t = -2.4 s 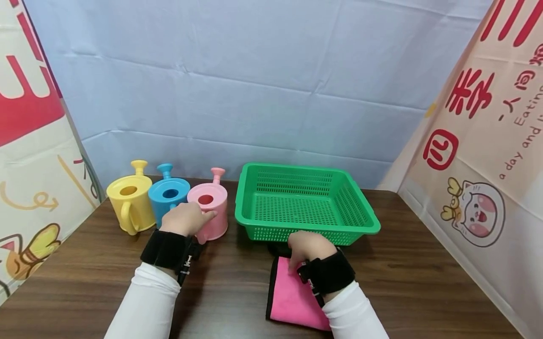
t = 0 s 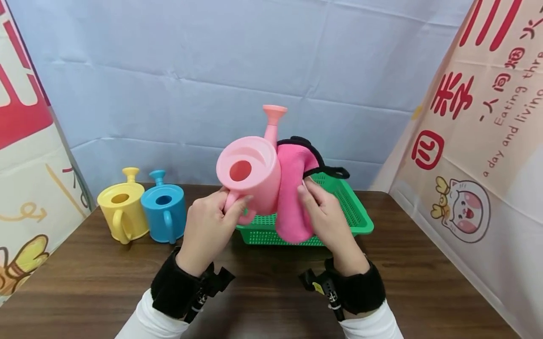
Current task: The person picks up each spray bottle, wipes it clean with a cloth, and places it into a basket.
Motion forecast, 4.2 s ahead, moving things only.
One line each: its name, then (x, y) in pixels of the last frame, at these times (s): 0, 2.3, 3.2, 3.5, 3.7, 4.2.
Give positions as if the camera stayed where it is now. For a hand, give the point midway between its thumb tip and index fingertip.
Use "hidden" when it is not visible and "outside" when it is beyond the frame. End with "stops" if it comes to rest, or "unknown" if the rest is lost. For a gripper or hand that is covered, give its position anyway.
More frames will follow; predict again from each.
pink cloth with black trim: (294, 188) (297, 195) (284, 193) (279, 192) (288, 192) (305, 194)
left hand: (248, 211) (261, 221) (263, 224) (263, 222) (258, 219) (262, 217)

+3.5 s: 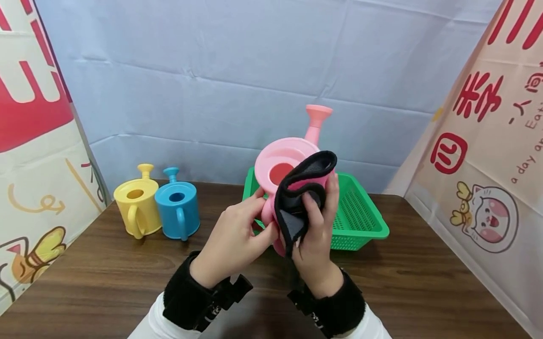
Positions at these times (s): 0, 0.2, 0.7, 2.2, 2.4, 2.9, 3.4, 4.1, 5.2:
pink watering can: (285, 172) (284, 179) (293, 181) (280, 174) (284, 179) (289, 181) (281, 176) (293, 183) (285, 176)
pink cloth with black trim: (301, 195) (310, 195) (328, 197) (299, 196) (308, 201) (322, 198) (300, 195) (331, 197) (327, 202)
left hand: (279, 224) (274, 221) (278, 219) (271, 217) (273, 217) (274, 217) (277, 216) (281, 221) (277, 205)
right hand: (298, 207) (315, 199) (333, 192) (300, 198) (315, 192) (323, 191) (305, 194) (329, 197) (329, 199)

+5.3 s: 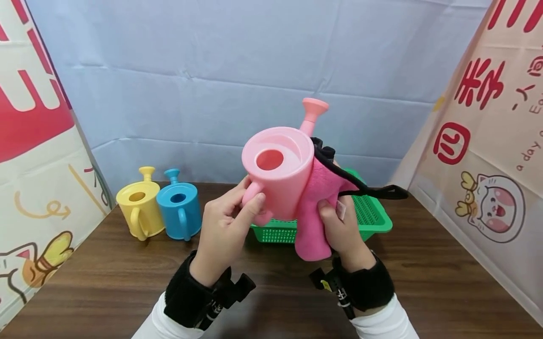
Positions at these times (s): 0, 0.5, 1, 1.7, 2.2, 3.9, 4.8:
pink watering can: (278, 172) (271, 162) (278, 170) (283, 166) (284, 167) (302, 171) (281, 163)
pink cloth with black trim: (321, 198) (283, 193) (312, 194) (298, 193) (300, 194) (343, 197) (305, 198)
left hand: (270, 194) (268, 201) (276, 207) (281, 214) (283, 214) (287, 215) (280, 209)
right hand: (323, 196) (288, 199) (321, 187) (301, 195) (301, 193) (345, 200) (302, 199)

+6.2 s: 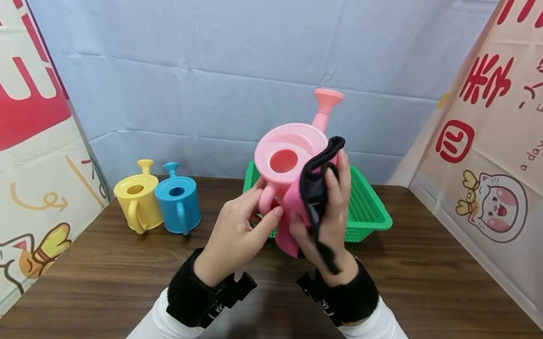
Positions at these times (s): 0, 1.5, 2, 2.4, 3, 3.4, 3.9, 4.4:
pink watering can: (289, 166) (268, 153) (266, 177) (279, 194) (281, 195) (286, 199) (281, 192) (286, 201)
pink cloth with black trim: (307, 194) (281, 198) (311, 202) (330, 191) (331, 191) (339, 178) (331, 183) (339, 176)
left hand: (285, 208) (255, 191) (246, 193) (254, 204) (257, 200) (262, 206) (260, 199) (263, 207)
right hand: (311, 188) (284, 206) (314, 184) (339, 167) (339, 172) (349, 166) (338, 171) (349, 165)

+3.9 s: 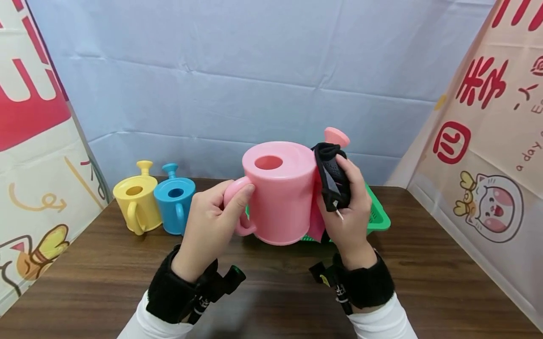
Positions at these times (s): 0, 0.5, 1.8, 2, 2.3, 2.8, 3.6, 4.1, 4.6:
pink watering can: (279, 192) (285, 201) (278, 187) (280, 191) (290, 198) (276, 179) (274, 179) (281, 189) (279, 186)
pink cloth with black trim: (329, 183) (337, 176) (327, 190) (331, 180) (356, 174) (330, 194) (330, 195) (348, 180) (327, 187)
left hand: (259, 199) (261, 206) (251, 192) (254, 192) (259, 191) (247, 176) (247, 173) (256, 179) (256, 184)
right hand: (336, 171) (347, 165) (333, 175) (345, 173) (364, 164) (345, 178) (345, 177) (362, 171) (335, 174)

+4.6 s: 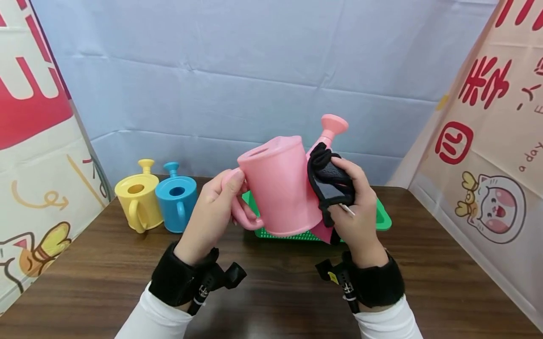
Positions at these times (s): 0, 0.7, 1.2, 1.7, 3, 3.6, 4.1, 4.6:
pink watering can: (280, 186) (298, 187) (297, 182) (278, 173) (276, 163) (267, 157) (289, 164) (291, 151)
pink cloth with black trim: (327, 186) (350, 171) (357, 168) (322, 197) (313, 187) (301, 183) (342, 186) (326, 187)
left hand: (256, 183) (281, 227) (290, 217) (286, 210) (290, 205) (287, 205) (298, 216) (290, 203)
right hand: (335, 174) (362, 161) (366, 157) (342, 166) (326, 169) (296, 192) (348, 170) (326, 198)

